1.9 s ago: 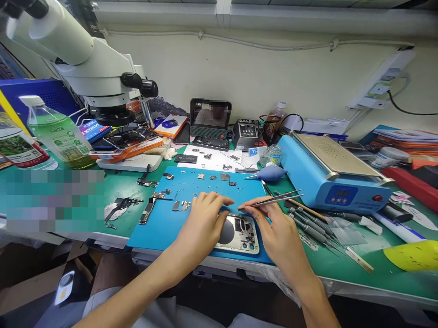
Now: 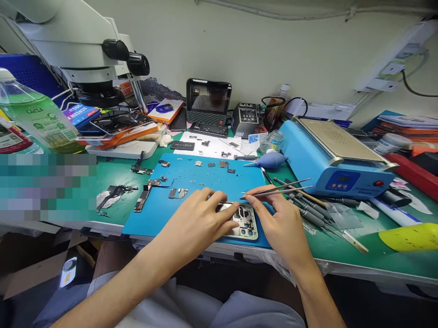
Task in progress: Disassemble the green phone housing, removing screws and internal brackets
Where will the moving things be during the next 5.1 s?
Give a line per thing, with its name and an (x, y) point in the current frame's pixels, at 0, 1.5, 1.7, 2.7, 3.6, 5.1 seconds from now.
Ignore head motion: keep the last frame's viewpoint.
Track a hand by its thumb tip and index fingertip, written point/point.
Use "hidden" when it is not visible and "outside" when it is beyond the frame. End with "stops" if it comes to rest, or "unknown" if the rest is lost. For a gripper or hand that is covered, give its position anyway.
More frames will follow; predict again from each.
metal tweezers: (277, 190) (267, 198) (267, 197) (297, 180) (296, 183) (282, 196)
left hand: (235, 223)/(236, 210) (233, 220)/(234, 210) (227, 234)/(230, 209) (239, 188)/(243, 194) (247, 195)/(246, 192) (215, 195)/(214, 205)
right hand: (249, 194)/(247, 197) (242, 202)/(238, 203) (245, 199)/(242, 201) (287, 183)/(275, 186) (287, 182)/(274, 187) (276, 193)/(272, 180)

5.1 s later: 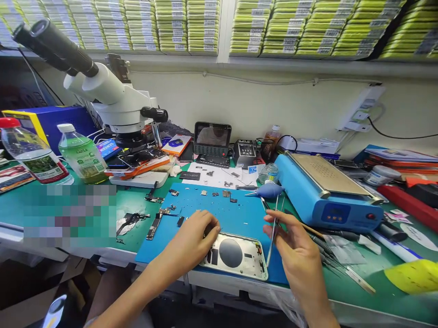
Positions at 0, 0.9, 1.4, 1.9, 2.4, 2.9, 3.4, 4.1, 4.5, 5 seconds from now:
metal tweezers: (275, 228) (255, 264) (247, 240) (237, 211) (234, 208) (234, 208) (235, 207) (237, 208) (239, 212) (241, 215)
left hand: (217, 225)/(217, 235) (215, 226)/(215, 234) (215, 226)/(216, 234) (210, 227)/(218, 233) (209, 227)/(216, 233) (208, 226)/(216, 233) (209, 225)/(216, 233) (214, 228)/(216, 235) stops
right hand: (270, 225)/(266, 213) (235, 245)/(219, 240) (235, 234)/(225, 238) (227, 213)/(223, 230) (224, 211)/(220, 225) (224, 212)/(220, 225) (224, 212)/(220, 225) (226, 213)/(223, 228) (228, 217)/(224, 230) (230, 221)/(224, 233)

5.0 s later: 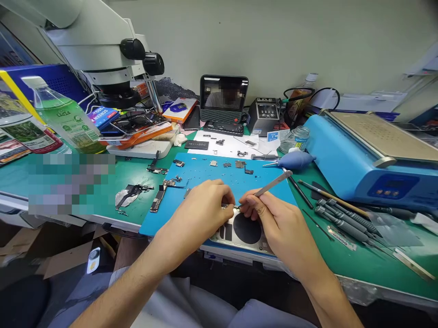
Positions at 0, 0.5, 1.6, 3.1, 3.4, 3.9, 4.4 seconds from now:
metal tweezers: (265, 189) (265, 190) (267, 191) (348, 197) (341, 191) (301, 177) (328, 189)
left hand: (228, 203)/(232, 209) (227, 203)/(233, 211) (230, 203)/(234, 210) (263, 197)/(261, 195) (268, 202)/(266, 195) (239, 178)/(238, 187) (222, 191)/(221, 204)
right hand: (250, 195)/(242, 209) (251, 198)/(242, 210) (251, 196)/(242, 207) (338, 187)/(346, 164) (330, 194)/(346, 167) (301, 184)/(313, 178) (306, 196)/(304, 198)

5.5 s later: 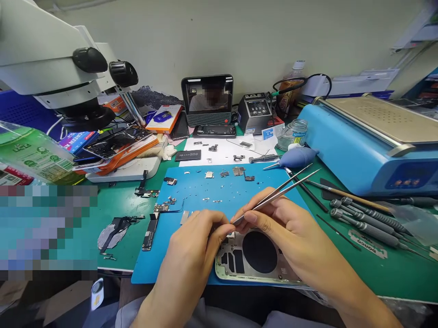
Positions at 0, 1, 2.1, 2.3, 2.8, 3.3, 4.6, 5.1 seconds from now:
metal tweezers: (275, 194) (274, 226) (287, 203) (283, 217) (280, 222) (276, 225) (358, 220) (363, 227)
left hand: (225, 222)/(227, 229) (225, 222)/(235, 226) (234, 244)/(235, 233) (238, 252)/(236, 232) (232, 252)/(236, 228) (230, 251)/(235, 229) (292, 241)/(294, 239) (291, 243)/(293, 239)
right hand: (244, 206)/(240, 214) (247, 226)/(239, 226) (252, 217)/(250, 219) (252, 222)/(248, 226) (252, 224)/(246, 229) (247, 227)/(243, 235) (366, 211)/(356, 194) (366, 213)/(363, 203)

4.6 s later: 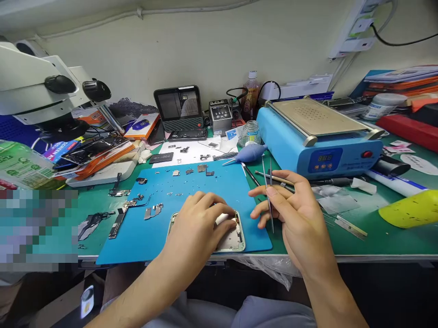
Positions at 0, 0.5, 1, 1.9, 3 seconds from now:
metal tweezers: (268, 193) (270, 198) (271, 196) (270, 197) (247, 189)
right hand: (268, 184)/(272, 174) (268, 186)/(274, 180) (268, 186)/(274, 180) (269, 185)/(274, 181) (247, 196)/(245, 197)

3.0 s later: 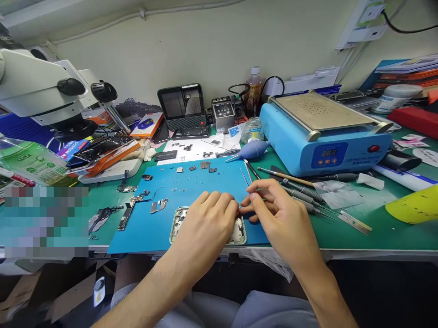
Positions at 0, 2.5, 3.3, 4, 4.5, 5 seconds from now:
metal tweezers: (249, 184) (252, 197) hidden hidden (253, 193) (257, 202)
left hand: (231, 211)/(233, 215) (192, 267)/(189, 257) unknown

